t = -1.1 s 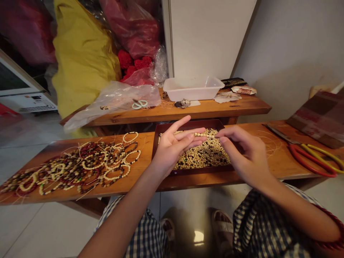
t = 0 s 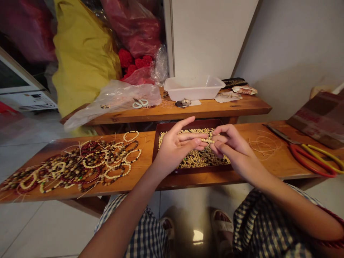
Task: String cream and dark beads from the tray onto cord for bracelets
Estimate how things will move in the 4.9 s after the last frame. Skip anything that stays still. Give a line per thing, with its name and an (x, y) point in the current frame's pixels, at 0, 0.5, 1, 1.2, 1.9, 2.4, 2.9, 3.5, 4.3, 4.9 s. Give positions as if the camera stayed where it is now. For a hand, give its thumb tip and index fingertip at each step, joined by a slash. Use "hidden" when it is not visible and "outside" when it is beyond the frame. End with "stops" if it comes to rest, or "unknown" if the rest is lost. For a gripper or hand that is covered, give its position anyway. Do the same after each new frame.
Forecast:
thin beading needle: (207, 141) (201, 139) (196, 140) (196, 140) (204, 125) (207, 126) (210, 140) (207, 141) (209, 130) (209, 130)
bracelet cord with beads: hidden hidden hidden hidden hidden hidden (176, 131) (179, 132) (182, 133) (183, 136)
left hand: (204, 140)/(195, 118) (193, 132)/(191, 140) (188, 127)/(187, 136) (190, 129)/(190, 135) (161, 139)/(161, 142) (164, 142)/(164, 146) (180, 132)/(179, 134) (185, 133)/(179, 139) (188, 137)/(182, 142) (187, 136)/(183, 142)
right hand: (215, 141)/(215, 136) (207, 142)/(207, 144) (203, 147)/(204, 153) (202, 147)/(204, 153) (209, 139)/(213, 145) (215, 139)/(217, 146) (214, 145)/(213, 151) (212, 146)/(210, 149) (214, 132)/(210, 131) (213, 129)/(215, 131)

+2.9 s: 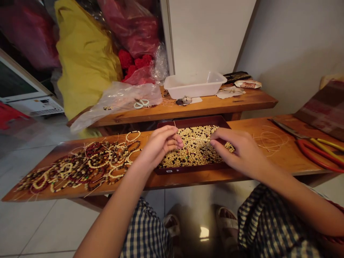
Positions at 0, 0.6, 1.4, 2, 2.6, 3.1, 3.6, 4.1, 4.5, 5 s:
thin beading needle: (210, 138) (207, 138) (208, 127) (208, 128) (209, 128) (212, 127) (214, 126) (215, 127) (217, 125) (220, 123)
bracelet cord with beads: (175, 129) (179, 130) (182, 131) (183, 134) (188, 135) (191, 136) (192, 136) (193, 137) (196, 139) (197, 138)
left hand: (180, 131)/(179, 132) (185, 131)/(179, 137) (188, 135)/(182, 140) (187, 134)/(183, 140) (191, 132)/(193, 140) (194, 133)/(195, 141) (195, 135)/(195, 141) (195, 136)/(196, 144) (200, 140)/(198, 145) (199, 138)/(200, 137)
right hand: (215, 143)/(214, 149) (212, 143)/(210, 147) (214, 129)/(209, 128) (213, 125)/(214, 128) (215, 126)/(216, 129) (216, 124)/(220, 127) (216, 123)/(222, 125) (220, 124)/(222, 126) (220, 122)/(222, 125) (224, 120)/(227, 123)

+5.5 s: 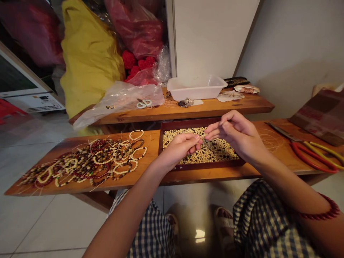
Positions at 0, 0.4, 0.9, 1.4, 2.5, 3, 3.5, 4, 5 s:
thin beading needle: (221, 124) (221, 124) (219, 124) (217, 126) (213, 131) (210, 134) (212, 130) (208, 132) (213, 127)
left hand: (202, 138)/(202, 145) (197, 132)/(196, 145) (196, 134)/(198, 140) (197, 137)/(198, 138) stops
right hand: (223, 124)/(225, 126) (226, 121)/(227, 123) (220, 120)/(225, 123) (216, 124)/(220, 125) (216, 122)/(220, 126) (213, 127)/(218, 130) (216, 123)/(220, 127) (217, 127)/(217, 128) (219, 121)/(223, 123)

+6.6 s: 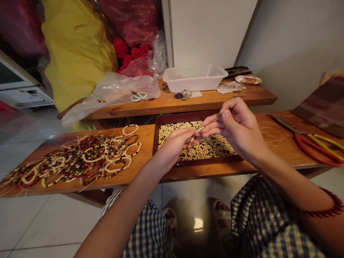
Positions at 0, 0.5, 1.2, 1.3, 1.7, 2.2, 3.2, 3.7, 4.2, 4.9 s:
thin beading needle: (217, 117) (213, 119) (213, 118) (213, 118) (215, 118) (218, 115) (230, 108) (229, 107) (226, 111) hidden
bracelet cord with beads: (196, 136) (197, 134) (198, 134) (198, 134) (197, 134) (196, 137) (194, 146) hidden hidden hidden
left hand: (197, 132)/(202, 137) (200, 132)/(201, 140) (202, 133)/(201, 142) (200, 130)/(201, 142) (198, 128)/(201, 143) (201, 130)/(203, 137) (202, 136)/(207, 139) (205, 139)/(211, 141) (203, 134)/(207, 141) (201, 139)/(203, 146)
right hand: (223, 109)/(225, 113) (220, 114)/(222, 118) (216, 114)/(221, 115) (216, 114)/(222, 114) (218, 112)/(224, 115) (219, 110)/(225, 113) (229, 102)/(234, 106) (230, 103)/(235, 105) (228, 105)/(232, 107) (216, 127)/(213, 130)

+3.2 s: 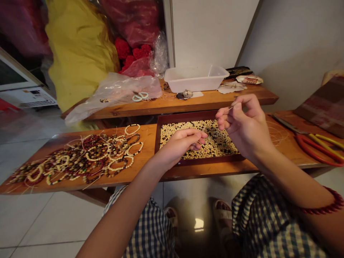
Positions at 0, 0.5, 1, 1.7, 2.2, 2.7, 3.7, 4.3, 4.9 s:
thin beading needle: (231, 108) (231, 107) (227, 111) hidden hidden (200, 129) (214, 125) hidden hidden
bracelet cord with beads: (196, 145) hidden hidden hidden hidden hidden (173, 139) hidden hidden
left hand: (204, 136)/(209, 138) (207, 138)/(212, 141) (205, 134)/(208, 141) (202, 139)/(204, 146) (190, 127)/(191, 134) (180, 124)/(181, 128) (184, 137)/(182, 144) (194, 145)/(195, 142) (196, 133)/(197, 131)
right hand: (231, 102)/(235, 105) (231, 103)/(237, 105) (230, 105)/(234, 107) (218, 127)/(215, 130) (236, 109)/(237, 115) (208, 133)/(205, 133) (223, 124)/(214, 126) (224, 119)/(208, 108) (220, 119)/(215, 126)

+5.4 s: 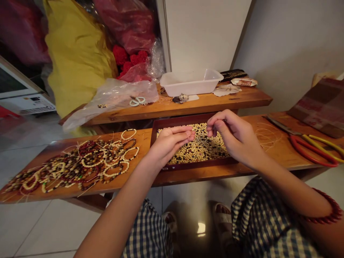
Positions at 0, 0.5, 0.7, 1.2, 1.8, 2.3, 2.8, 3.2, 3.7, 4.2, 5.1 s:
thin beading needle: (207, 126) (198, 135) (196, 133) (201, 126) (201, 127) (203, 128) (203, 128) (200, 128) stops
left hand: (193, 134)/(194, 128) (193, 133)/(193, 128) (193, 132)/(192, 128) (187, 131)/(188, 125) (188, 130)/(188, 126) (189, 131)/(190, 127) (190, 131)/(190, 127) (189, 131)/(188, 123) (185, 128)/(184, 118) (185, 128)/(187, 120) (187, 128)/(185, 119)
right hand: (215, 122)/(210, 127) (206, 138)/(199, 142) (204, 138)/(197, 140) (210, 122)/(206, 126) (211, 125)/(205, 128) (212, 124)/(206, 128) (213, 123)/(208, 129) (208, 128)/(203, 133) (210, 127)/(209, 133) (211, 126)/(208, 131) (209, 129)/(204, 131)

